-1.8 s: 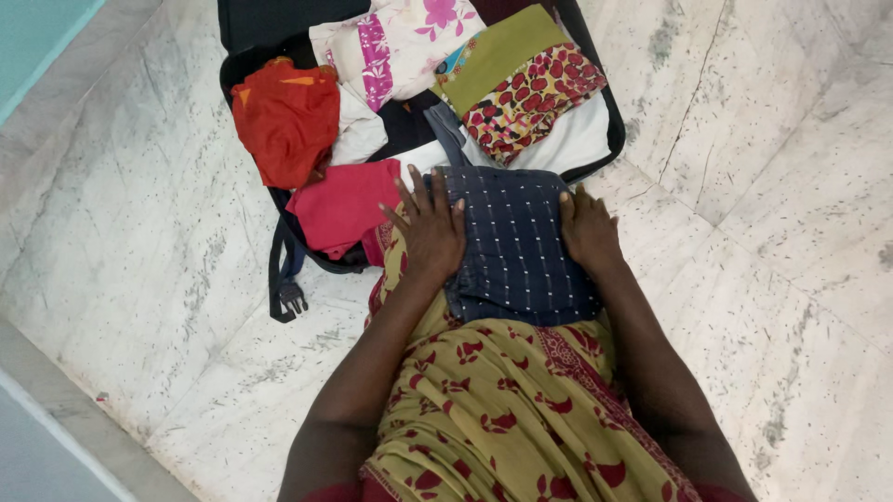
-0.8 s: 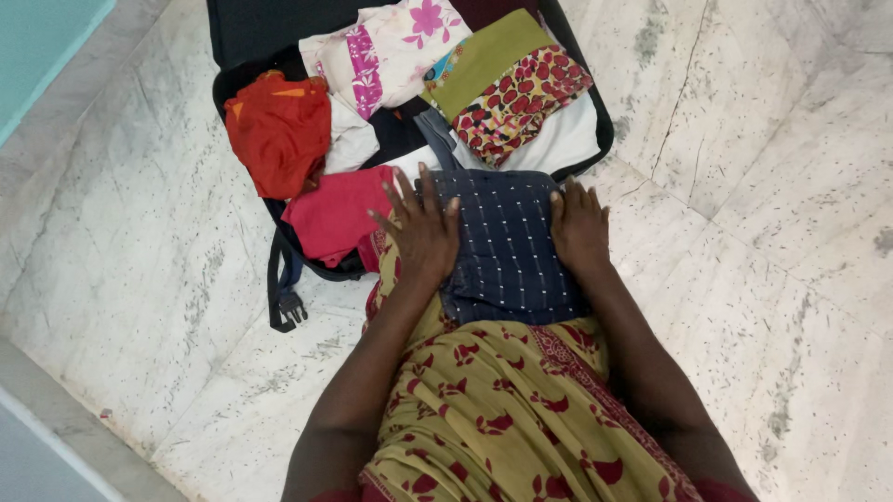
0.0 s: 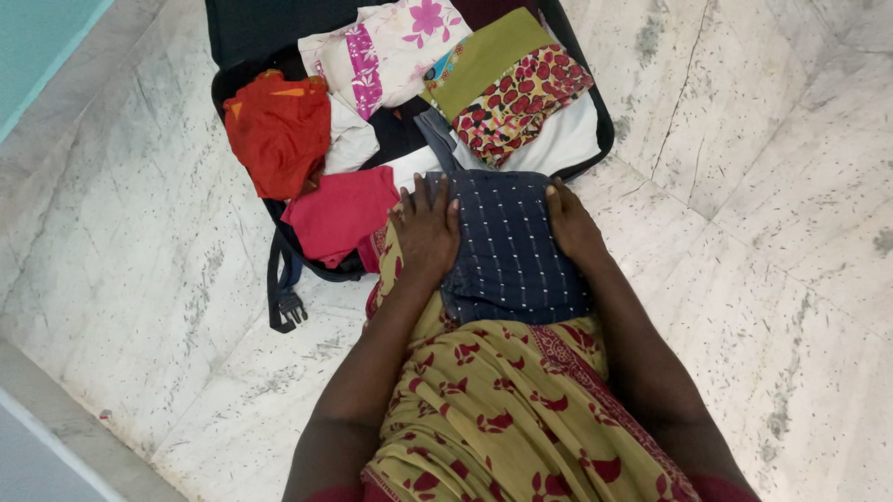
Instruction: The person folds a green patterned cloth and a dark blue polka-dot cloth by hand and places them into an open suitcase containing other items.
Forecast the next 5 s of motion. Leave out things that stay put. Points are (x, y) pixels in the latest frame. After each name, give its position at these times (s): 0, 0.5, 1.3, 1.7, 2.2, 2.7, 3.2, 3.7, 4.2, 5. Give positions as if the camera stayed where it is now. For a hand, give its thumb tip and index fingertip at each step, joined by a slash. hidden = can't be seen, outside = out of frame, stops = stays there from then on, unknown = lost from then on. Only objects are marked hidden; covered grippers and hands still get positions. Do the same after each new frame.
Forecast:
dark blue polka-dot cloth: (508, 248) (500, 252) (517, 252) (544, 236) (559, 229) (537, 242) (531, 251) (535, 252) (546, 243) (534, 193)
left hand: (455, 202)/(442, 175) (518, 231)/(486, 187) (507, 214)/(485, 182) (482, 186)/(462, 158) (569, 219)/(537, 178) (481, 202)/(467, 173) (558, 242)/(526, 199) (490, 213)/(476, 185) (548, 212)/(517, 171) (420, 145)/(404, 142)
right hand: (551, 189)/(557, 180) (493, 222)/(504, 188) (533, 185)/(534, 176) (605, 172)/(612, 165) (544, 210)/(551, 174) (576, 183)/(575, 168) (530, 219)/(534, 190) (563, 193)/(560, 176) (564, 189)/(573, 159) (556, 179)/(572, 132)

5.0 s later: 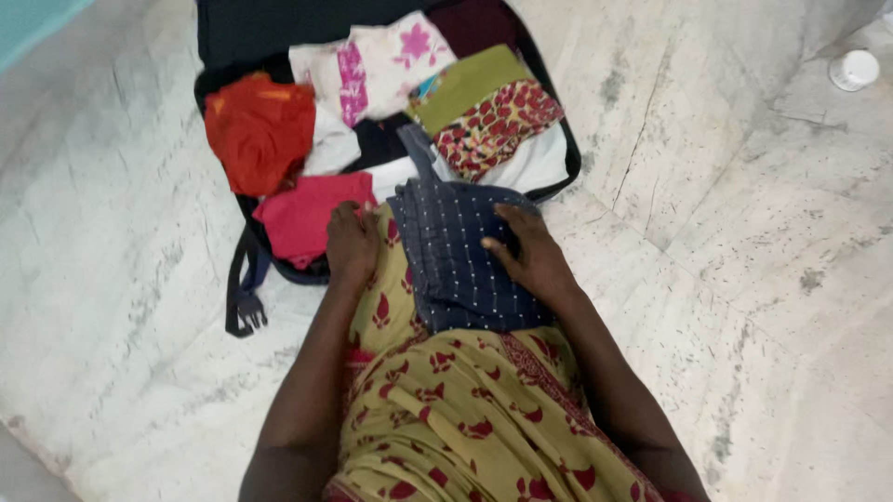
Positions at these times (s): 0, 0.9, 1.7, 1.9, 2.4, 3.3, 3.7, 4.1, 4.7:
dark blue polka-dot cloth: (470, 257) (451, 283) (414, 324) (417, 310) (439, 311) (429, 270) (434, 311) (433, 306) (433, 314)
left hand: (373, 207)/(358, 205) (420, 279)/(386, 253) (388, 272)/(367, 246) (437, 295)/(412, 263) (372, 266)/(353, 275) (373, 335)/(387, 332) (428, 302)/(426, 284) (426, 323)/(407, 283) (462, 289)/(440, 259)
right hand: (489, 246)/(503, 210) (422, 364)/(418, 297) (413, 305)/(404, 275) (421, 297)/(424, 257) (482, 257)/(496, 264) (512, 315)/(505, 314) (479, 293)/(458, 279) (451, 306)/(467, 266) (446, 296)/(446, 261)

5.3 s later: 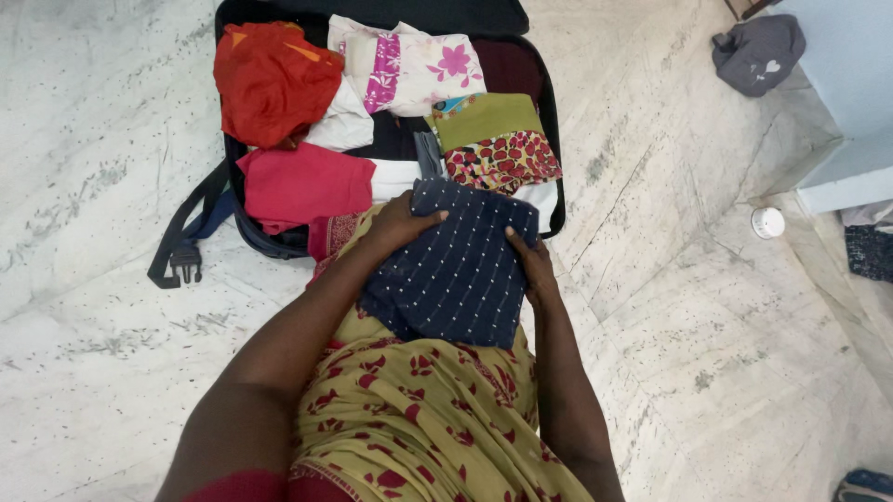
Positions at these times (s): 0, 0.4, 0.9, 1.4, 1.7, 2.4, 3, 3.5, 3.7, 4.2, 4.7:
dark blue polka-dot cloth: (455, 264) (509, 244) (504, 205) (458, 266) (453, 264) (451, 269) (444, 268) (453, 271) (517, 206) (447, 260) (437, 258)
left hand: (448, 216)/(422, 195) (509, 218)/(544, 114) (505, 169)/(503, 123) (378, 278)/(395, 277) (461, 262)/(461, 225) (424, 200)/(394, 168) (461, 204)/(446, 179) (448, 228)/(440, 186) (472, 196)/(472, 137) (346, 311)/(386, 297) (438, 320)/(444, 280)
right hand: (510, 231)/(511, 226) (529, 209)/(559, 162) (559, 242)/(557, 224) (491, 351)/(480, 319) (471, 263)/(478, 232) (543, 254)/(551, 249) (493, 227)/(499, 214) (519, 249)/(528, 227) (580, 225)/(609, 197) (544, 348)/(494, 328) (460, 264)/(479, 233)

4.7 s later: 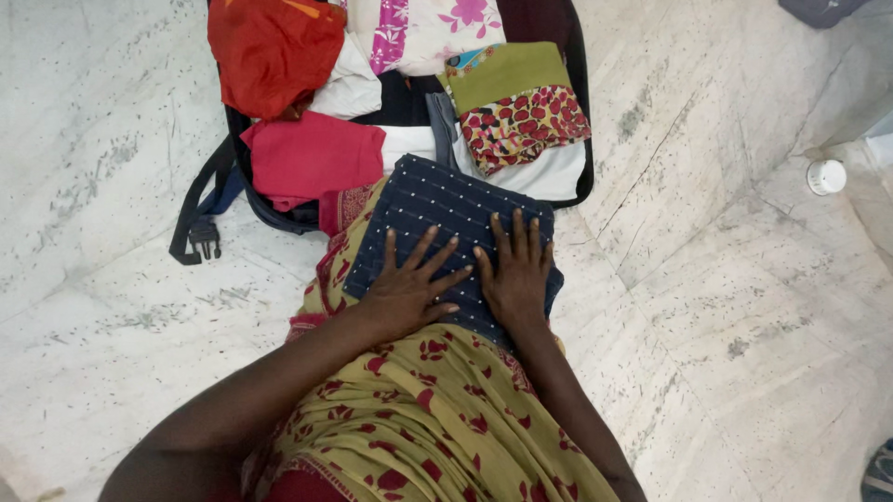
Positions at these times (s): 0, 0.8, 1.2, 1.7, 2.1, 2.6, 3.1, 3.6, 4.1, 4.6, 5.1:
dark blue polka-dot cloth: (456, 245) (459, 245) (459, 245) (459, 252) (456, 247) (475, 263) (477, 250) (474, 251) (481, 245) stops
left hand: (457, 312)/(463, 269) (414, 282)/(415, 258) (381, 283)/(418, 254) (468, 235)/(468, 206) (456, 217)/(445, 174) (468, 209)/(442, 156) (482, 221)/(472, 183) (439, 185)/(419, 153) (496, 240)/(489, 201) (453, 187)/(432, 150) (502, 231)/(489, 182)
right hand: (480, 252)/(501, 217) (536, 246)/(550, 224) (537, 246)/(552, 224) (486, 230)/(504, 195) (506, 232)/(528, 204) (519, 232)/(547, 210) (480, 227)/(511, 199) (538, 221)/(552, 216) (476, 239)/(503, 207) (537, 221)/(550, 210) (488, 227)/(510, 204)

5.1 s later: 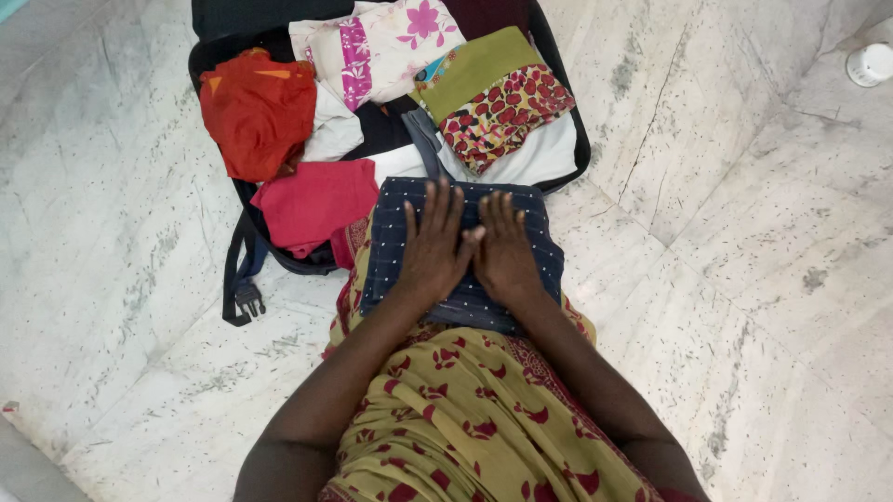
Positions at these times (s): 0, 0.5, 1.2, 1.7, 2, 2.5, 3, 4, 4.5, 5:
dark blue polka-dot cloth: (462, 254) (467, 253) (463, 228) (375, 105) (372, 132) (376, 138) stops
green and red patterned cloth: (494, 98) (494, 98) (494, 98) (494, 98) (494, 98) (494, 98) (503, 105) (478, 266) (456, 258) (483, 258)
left hand: (481, 230)/(456, 186) (439, 204)/(425, 179) (404, 196)/(395, 170) (298, 183)/(312, 163) (364, 177)/(359, 157) (440, 170)/(442, 158) (438, 174)/(440, 161) (426, 243)/(423, 234) (397, 233)/(374, 218) (391, 277)/(374, 241)
right hand: (470, 228)/(487, 198) (506, 198)/(524, 180) (512, 208)/(528, 160) (491, 160)/(472, 140) (509, 189)/(507, 176) (492, 205)/(482, 145) (478, 178)/(466, 145) (564, 187)/(565, 168) (514, 220)/(528, 179) (556, 234)/(552, 211)

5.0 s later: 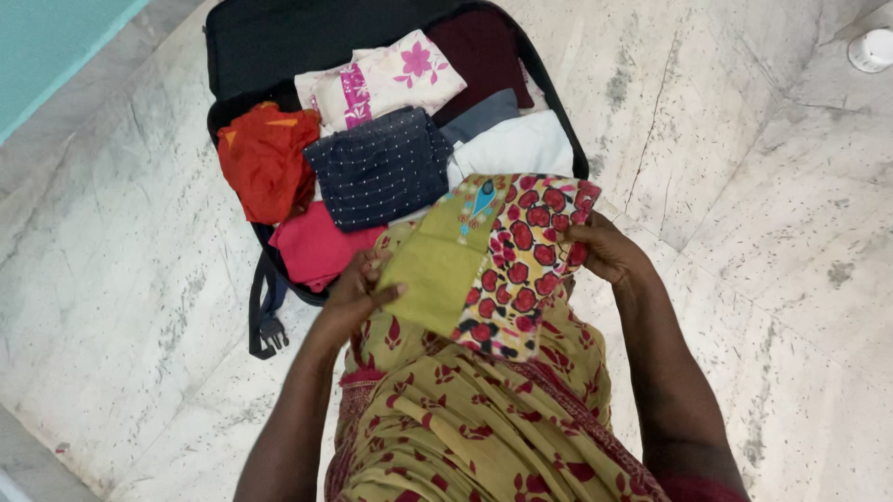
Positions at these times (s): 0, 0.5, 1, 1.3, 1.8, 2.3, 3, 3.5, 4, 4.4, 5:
green and red patterned cloth: (488, 265) (458, 268) (471, 263) (473, 257) (471, 255) (464, 256) (462, 267) (469, 266) (467, 263) (473, 267) (467, 262)
left hand: (402, 291)/(384, 258) (359, 214)/(345, 181) (470, 274)/(461, 237) (427, 240)/(408, 215) (394, 225)/(370, 196) (454, 241)/(440, 211) (371, 253)/(369, 250) (473, 281)/(455, 237) (443, 231)/(428, 205) (396, 238)/(377, 221) (462, 290)/(445, 253)
right hand: (560, 234)/(555, 213) (536, 356)/(530, 329) (452, 275)/(467, 237) (483, 249)/(500, 215) (504, 231)/(526, 196) (476, 235)/(490, 207) (530, 250)/(542, 238) (464, 283)/(483, 238) (473, 230)/(493, 203) (498, 229)/(526, 204) (460, 291)/(470, 251)

